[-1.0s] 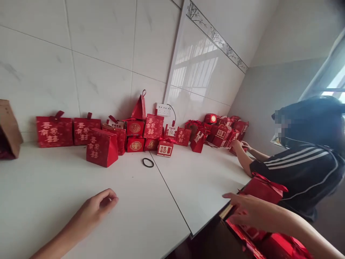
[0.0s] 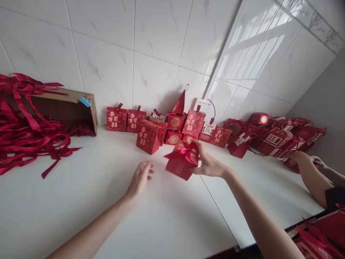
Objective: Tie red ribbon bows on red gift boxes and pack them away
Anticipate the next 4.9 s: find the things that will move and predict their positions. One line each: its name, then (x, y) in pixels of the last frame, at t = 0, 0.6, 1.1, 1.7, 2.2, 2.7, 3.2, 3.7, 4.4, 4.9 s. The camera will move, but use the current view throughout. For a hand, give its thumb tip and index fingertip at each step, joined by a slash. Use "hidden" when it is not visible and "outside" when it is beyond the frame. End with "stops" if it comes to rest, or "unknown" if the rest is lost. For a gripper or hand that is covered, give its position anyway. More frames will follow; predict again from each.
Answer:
red gift box with bow and cream label: (182, 161) (163, 182) (162, 175) (162, 172) (154, 166) (161, 167) (156, 166) (162, 175) (162, 176) (162, 173)
left hand: (151, 163)/(151, 165) (154, 167)/(154, 160) (154, 175)/(153, 154) (161, 182)/(153, 149) (156, 166)/(144, 154) unknown
right hand: (193, 171)/(190, 142) (173, 168)/(168, 166) (166, 193)/(171, 154) (165, 190)/(173, 153) (160, 187)/(166, 193) (151, 187)/(149, 199) (149, 192)/(150, 200) (149, 211)/(158, 216) (191, 203)/(191, 216) (176, 201)/(183, 205)

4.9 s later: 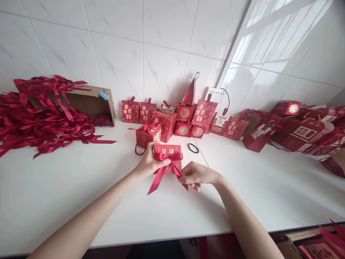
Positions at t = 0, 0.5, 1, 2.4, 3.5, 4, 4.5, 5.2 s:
red gift box with bow and cream label: (168, 159) (171, 160) (170, 157) (173, 158) (241, 196) hidden outside hidden
left hand: (169, 160)/(159, 147) (171, 162)/(162, 146) (160, 151)/(155, 157) (164, 159)/(163, 163) (164, 162)/(159, 164) unknown
right hand: (179, 184)/(187, 188) (177, 156)/(185, 163) (178, 156)/(185, 162) (175, 175)/(184, 141) (264, 191)/(235, 191) unknown

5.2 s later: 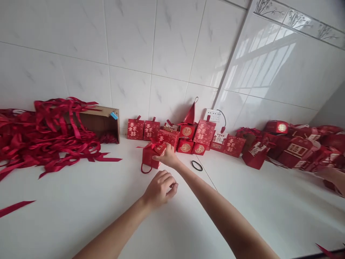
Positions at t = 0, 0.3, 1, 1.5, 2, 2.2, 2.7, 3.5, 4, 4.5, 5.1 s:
red gift box with bow and red cord handle: (154, 155) (151, 156) (177, 181) (178, 176) (178, 175) (180, 176) stops
left hand: (174, 183)/(173, 191) (170, 181)/(171, 187) (175, 168)/(171, 164) (176, 178)/(169, 159) (177, 179)/(170, 158) (177, 181)/(171, 158) (175, 172)/(172, 173) (176, 176)/(174, 182) (175, 176)/(173, 181) stops
right hand: (153, 158)/(165, 143) (150, 158)/(159, 141) (186, 176)/(181, 174) (198, 168)/(196, 177) (192, 174)/(196, 180) (196, 172)/(195, 171) (197, 178)/(193, 177) (200, 177)/(195, 174) (193, 179)/(195, 183) (200, 174)/(198, 180) (196, 175)/(196, 166)

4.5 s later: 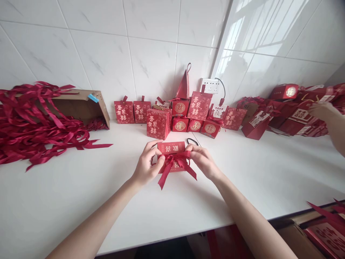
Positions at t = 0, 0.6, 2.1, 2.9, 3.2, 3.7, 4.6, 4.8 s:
right hand: (188, 152)/(188, 157) (185, 153)/(186, 143) (186, 151)/(187, 144) (203, 148)/(203, 151) (163, 183)/(168, 186) (171, 178)/(170, 190) (190, 152)/(192, 158) (190, 153)/(192, 157)

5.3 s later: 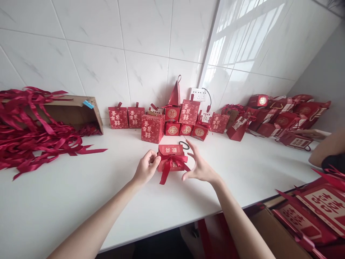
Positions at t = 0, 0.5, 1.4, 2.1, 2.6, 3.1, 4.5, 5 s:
red gift box with bow and red cord handle: (171, 158) (192, 163) (301, 224) (334, 257) outside outside hidden outside
left hand: (161, 157)/(155, 162) (182, 173)/(183, 174) (233, 193)/(228, 185) unknown
right hand: (178, 175)/(183, 141) (193, 175)/(210, 147) (329, 224)/(300, 215) outside/(332, 251) outside outside unknown

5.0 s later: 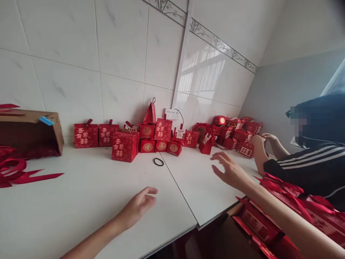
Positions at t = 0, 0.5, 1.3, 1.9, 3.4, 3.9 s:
red gift box with round gold emblem and gold cord: (174, 147) (174, 148) (157, 164) (132, 186) (134, 172) (132, 173)
left hand: (153, 196)/(157, 194) (144, 197)/(147, 201) unknown
right hand: (212, 165)/(209, 160) (174, 148)/(181, 139) (125, 177)/(133, 161) (136, 195)/(137, 164) (136, 185)/(143, 155) (148, 168)/(149, 176)

